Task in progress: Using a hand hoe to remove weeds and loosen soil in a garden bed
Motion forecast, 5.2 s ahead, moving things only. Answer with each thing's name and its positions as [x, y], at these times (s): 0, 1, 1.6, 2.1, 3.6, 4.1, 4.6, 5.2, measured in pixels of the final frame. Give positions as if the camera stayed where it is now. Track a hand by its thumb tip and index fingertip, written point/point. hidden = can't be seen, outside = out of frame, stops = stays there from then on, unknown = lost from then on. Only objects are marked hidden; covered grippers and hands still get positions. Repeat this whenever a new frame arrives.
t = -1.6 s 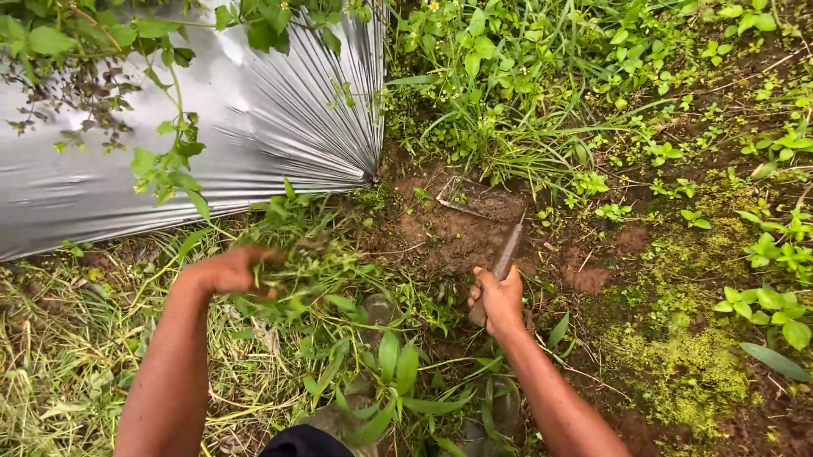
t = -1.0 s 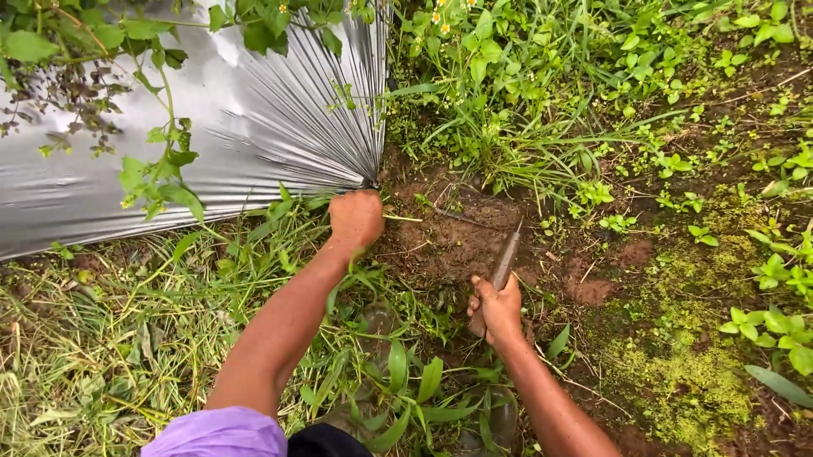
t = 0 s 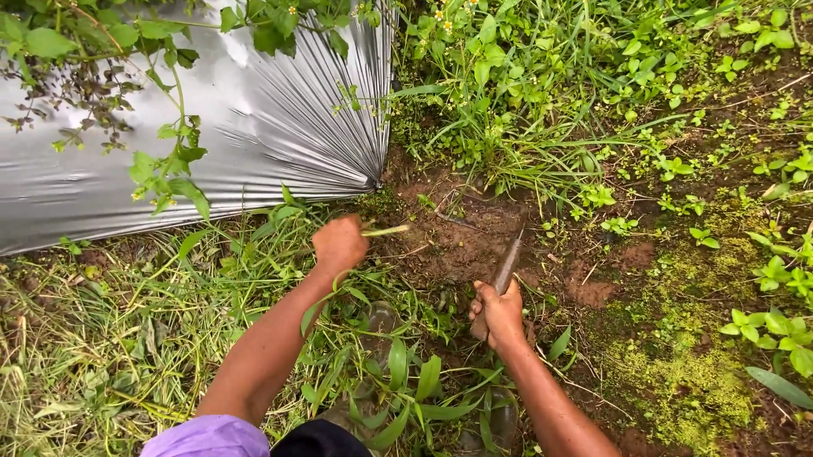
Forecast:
hand hoe with wooden handle: [511, 256] [509, 263] [512, 262] [513, 259] [601, 252] [530, 323] [654, 215] [620, 197]
pale green plant stem: [385, 231] [428, 244] hidden hidden hidden hidden hidden hidden
bunch of broad-leaved weeds: [391, 368] [391, 368] [355, 359] [264, 304] [250, 259] stops
left hand: [363, 235]/[359, 236] [420, 261]/[409, 228] [325, 320]/[347, 283] [226, 294]/[229, 266] [416, 324]/[425, 314] [401, 322]/[427, 305] [394, 333]/[426, 307] [392, 334]/[424, 308]
right hand: [482, 289]/[491, 280] [481, 289]/[492, 286] [486, 293]/[497, 289] [494, 296]/[503, 284] [559, 292]/[570, 284] [527, 384]/[536, 362] [602, 250]/[617, 240] [581, 236]/[595, 226]

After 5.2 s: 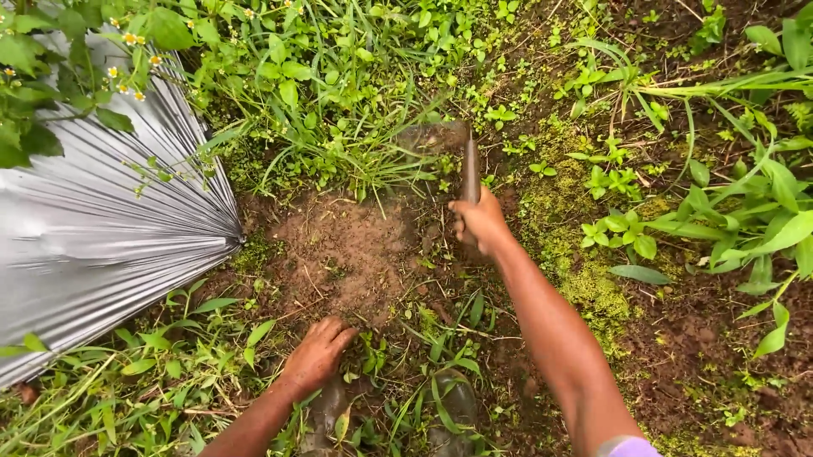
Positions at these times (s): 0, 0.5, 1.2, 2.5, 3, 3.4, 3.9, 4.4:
hand hoe with wooden handle: [471, 160] [467, 187] [489, 197] [471, 265] [448, 318] [478, 345] [466, 307] [477, 300]
left hand: [335, 369]/[355, 330] [337, 370]/[356, 331] [336, 373]/[354, 331] [342, 350]/[350, 324] [342, 347]/[348, 326] [341, 348]/[349, 323] [346, 324]/[343, 300] [391, 406]/[428, 376]
right hand: [453, 209]/[464, 193] [452, 236]/[462, 222] [469, 244]/[484, 228] [451, 321]/[468, 295] [451, 374]/[460, 346] [470, 398]/[480, 369] [466, 367]/[474, 343] [458, 355]/[471, 345]

